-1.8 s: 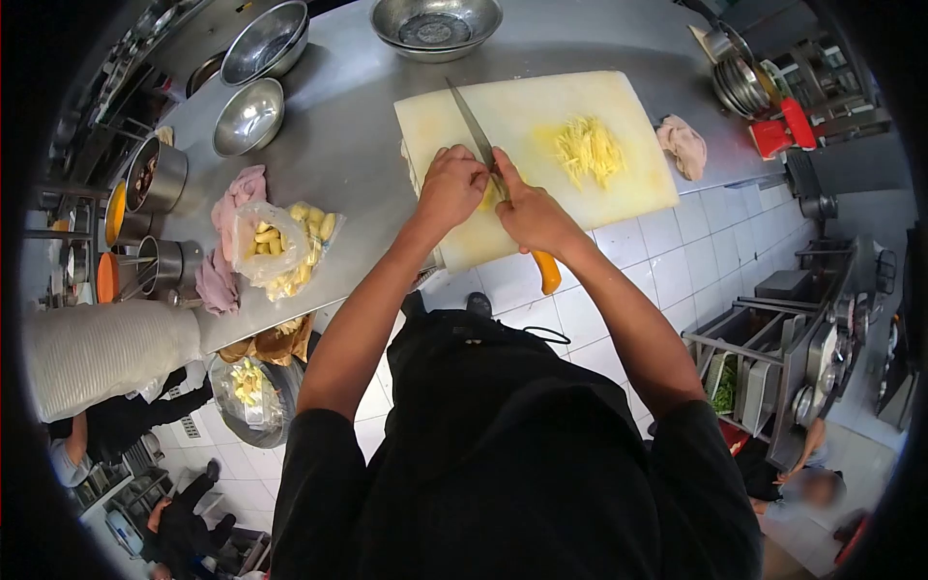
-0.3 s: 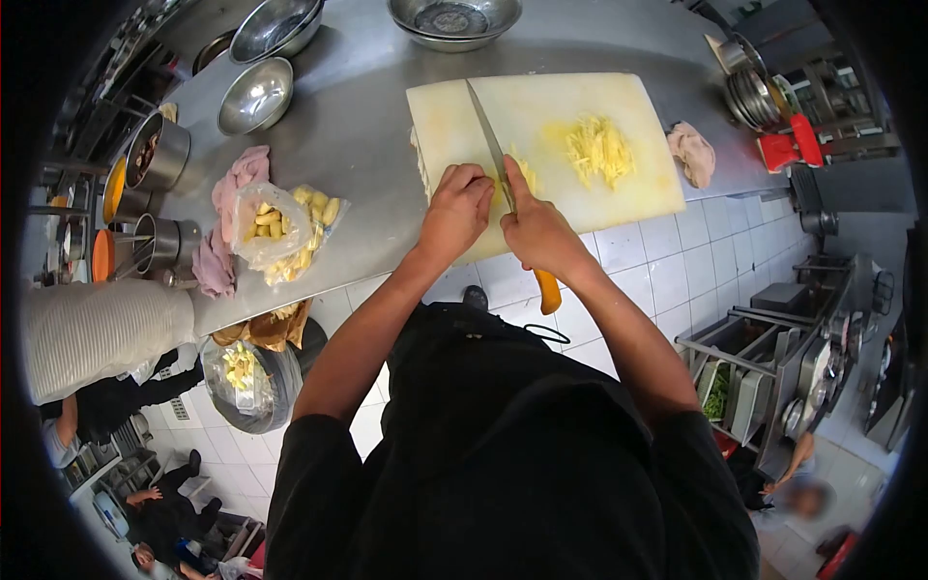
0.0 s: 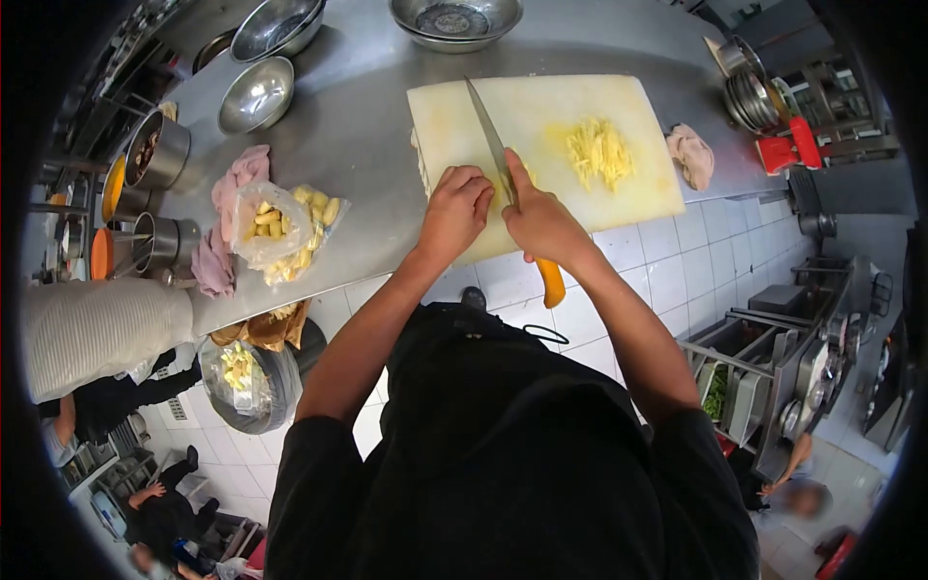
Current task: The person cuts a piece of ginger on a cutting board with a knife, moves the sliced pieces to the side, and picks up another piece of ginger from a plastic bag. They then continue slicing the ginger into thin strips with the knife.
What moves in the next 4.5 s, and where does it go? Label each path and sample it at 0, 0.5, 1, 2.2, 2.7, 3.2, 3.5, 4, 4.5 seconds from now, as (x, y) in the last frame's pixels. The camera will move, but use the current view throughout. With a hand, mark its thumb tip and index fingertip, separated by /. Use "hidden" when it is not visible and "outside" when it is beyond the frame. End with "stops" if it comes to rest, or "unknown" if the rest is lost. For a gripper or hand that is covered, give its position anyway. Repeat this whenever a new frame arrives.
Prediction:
ginger piece cut into strips: (510, 181) (505, 180) (504, 182) (498, 183) (491, 183) (492, 180) (488, 181) (485, 181) (462, 189)
left hand: (488, 192)/(490, 185) (482, 193)/(487, 187) (482, 193)/(485, 187) (477, 198)/(481, 191) stops
right hand: (511, 213)/(516, 158) (507, 208)/(509, 151) (505, 224)/(511, 168) (497, 209)/(505, 156) (496, 223)/(501, 165) (497, 208)/(502, 151) (494, 215)/(501, 157) (498, 219)/(504, 160) (499, 201)/(501, 145)

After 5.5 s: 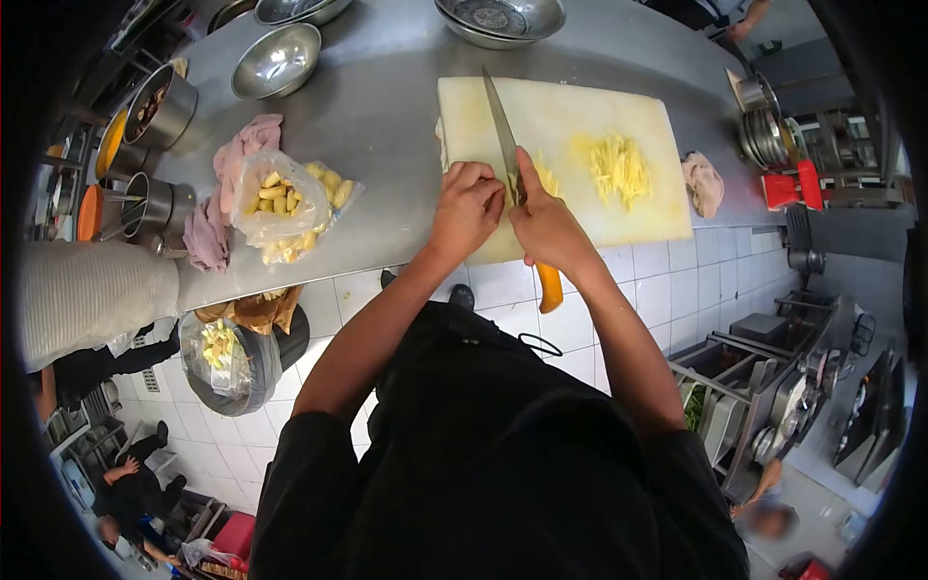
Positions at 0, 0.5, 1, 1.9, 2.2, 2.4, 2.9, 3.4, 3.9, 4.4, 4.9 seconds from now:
orange-handled knife: (513, 181) (515, 186) (514, 178) (526, 183) (519, 191) (512, 190) (520, 172) (574, 194) (636, 178) (623, 194) (642, 205)
ginger piece cut into strips: (541, 178) (542, 183) (550, 183) (561, 196) (561, 196) (561, 196) (561, 196) (658, 197) hidden hidden hidden
left hand: (498, 195)/(502, 188) (497, 194)/(501, 187) (496, 193)/(503, 186) (489, 188)/(492, 177) (484, 193)/(484, 183) (496, 191)/(495, 182) (494, 186)/(497, 179) (465, 214)/(467, 205) (572, 199)/(568, 189) (648, 166)/(647, 159) (626, 170)/(626, 157)
right hand: (516, 215)/(526, 157) (522, 222)/(525, 160) (521, 208)/(525, 151) (537, 210)/(536, 154) (522, 223)/(526, 167) (516, 225)/(522, 168) (525, 205)/(528, 153) (580, 219)/(587, 171) (627, 232)/(642, 212) (613, 238)/(623, 218) (631, 251)/(643, 237)

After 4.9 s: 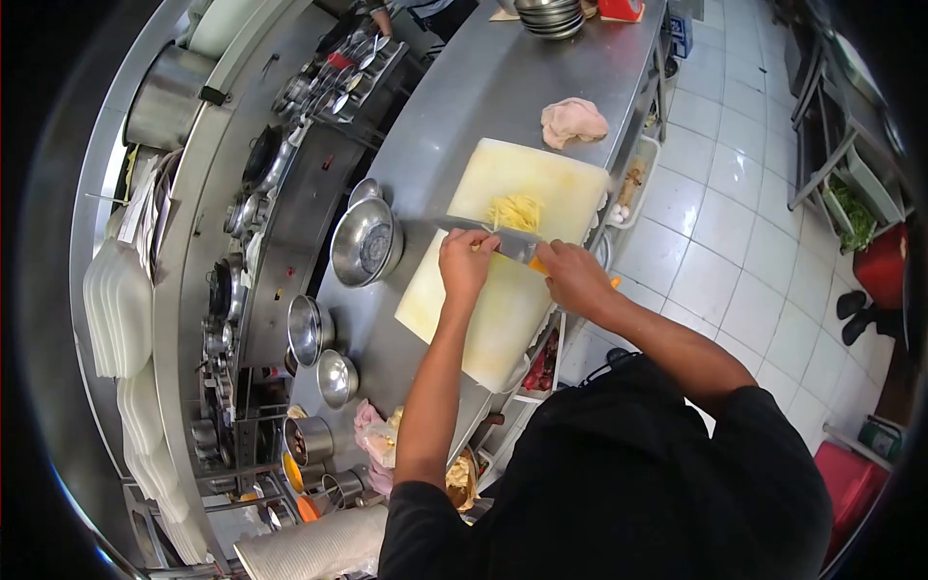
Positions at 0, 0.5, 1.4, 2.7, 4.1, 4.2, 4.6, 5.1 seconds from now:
orange-handled knife: (516, 248) (522, 245) (514, 213) (551, 210) (496, 316) stops
clear plastic bag of peeled ginger: (383, 439) (383, 439) (383, 439) (383, 439) (383, 439) (383, 439) (392, 446) (366, 470)
left hand: (493, 240)/(483, 235) (510, 225)/(500, 220) (513, 229)/(484, 214) (494, 221)/(490, 220) (432, 471)/(430, 465) (419, 472)/(415, 468) (401, 455)/(385, 451) (372, 471)/(354, 467)
right hand: (555, 274)/(546, 259) (558, 276)/(552, 263) (544, 234)/(530, 225) (580, 243)/(567, 223) (537, 345)/(521, 325) stops

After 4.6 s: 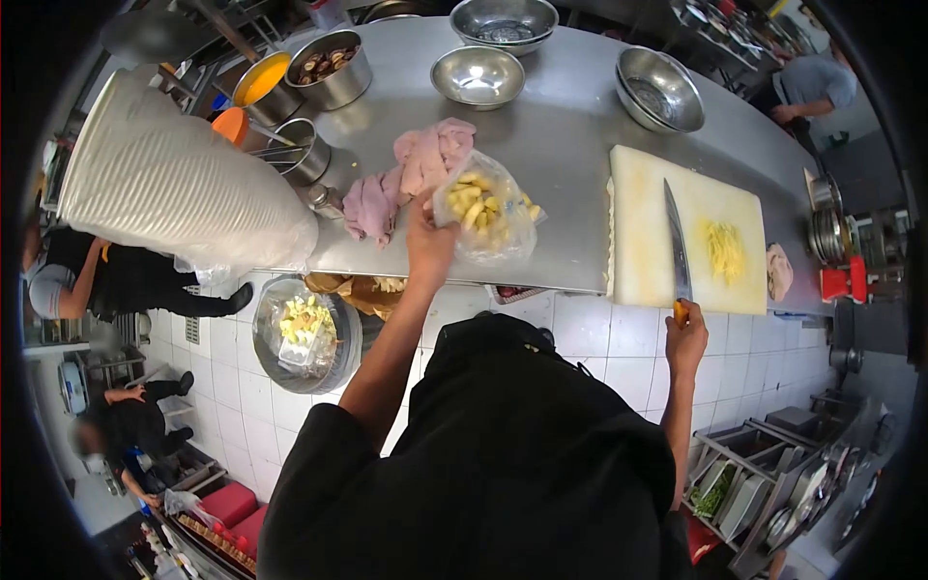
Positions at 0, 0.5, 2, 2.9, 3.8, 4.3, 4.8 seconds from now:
clear plastic bag of peeled ginger: (486, 207) (480, 205) (501, 189) (499, 189) (472, 201) stops
left hand: (462, 221)/(438, 191) (442, 202)/(443, 173) (512, 224)/(524, 194) (509, 220)/(523, 197) (463, 251)/(461, 244) (449, 218)/(451, 201) (437, 202)/(435, 186)

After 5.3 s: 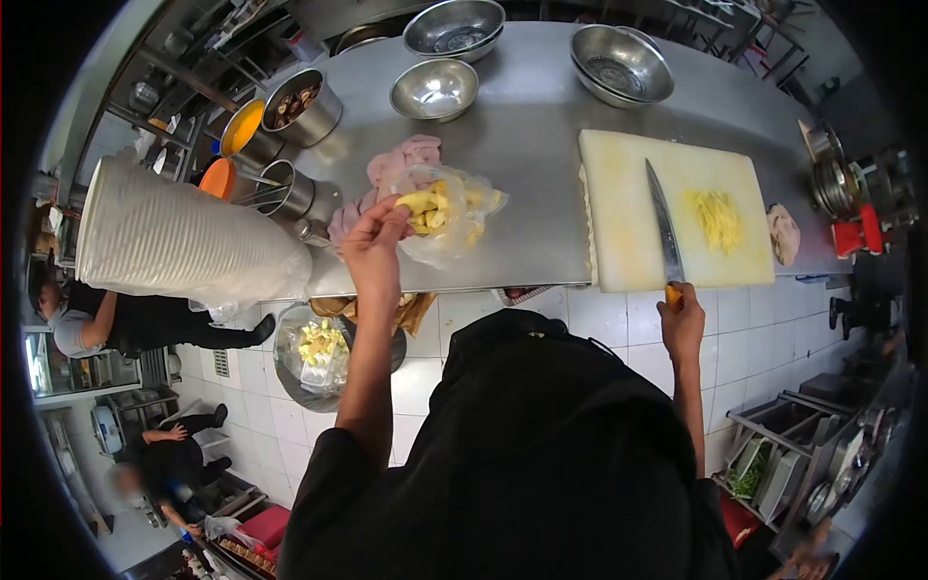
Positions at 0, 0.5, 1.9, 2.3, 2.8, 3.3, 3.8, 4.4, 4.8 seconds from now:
orange-handled knife: (671, 255) (671, 257) (664, 271) (662, 272) (669, 275) (670, 274) (671, 262) (682, 264) (681, 259)
peeled ginger piece: (415, 202) (624, 252) (642, 238) stops
left hand: (402, 211)/(400, 195) (619, 252)/(614, 243) (637, 238)/(641, 229) (640, 237)/(640, 233) (638, 234)/(637, 232) (640, 236)/(641, 231) stops
right hand: (662, 306)/(673, 288) (662, 307)/(676, 282) (668, 299)/(669, 283) (665, 299)/(668, 284) (675, 302)/(677, 294) (674, 301)/(677, 297) (679, 284)/(680, 281) (690, 284)/(689, 283) (687, 279)/(684, 275)

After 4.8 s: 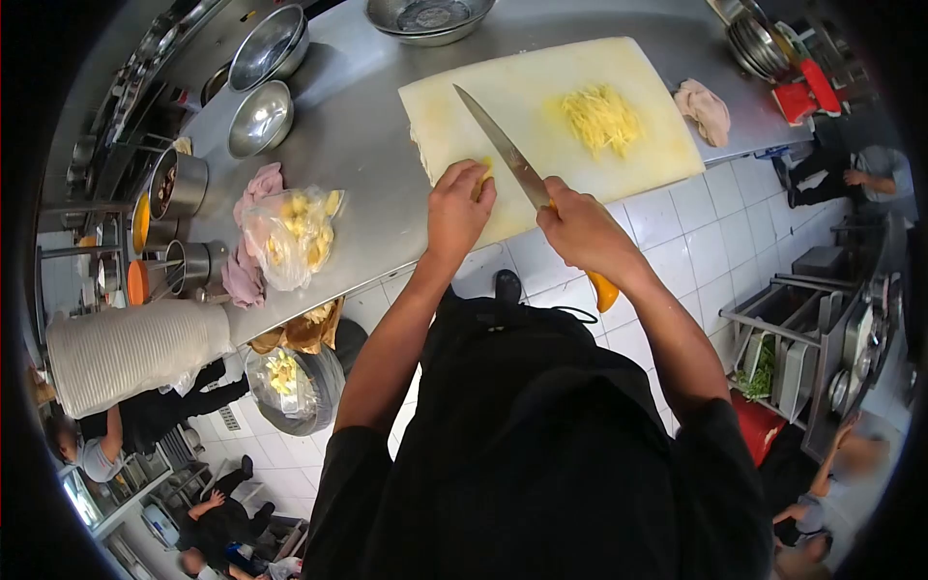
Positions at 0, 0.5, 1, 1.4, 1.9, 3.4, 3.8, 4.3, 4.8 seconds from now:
orange-handled knife: (534, 188) (522, 198) (523, 197) (520, 195) (502, 169) (508, 181) (507, 178) (499, 171) (496, 165)
right hand: (547, 211)/(549, 205) (533, 224)/(539, 215) (533, 219)/(541, 212) (531, 221)/(539, 214) (509, 194)/(516, 190) (516, 206)/(524, 202) (515, 197)/(521, 192) (506, 204)/(517, 194) (503, 204)/(513, 181)

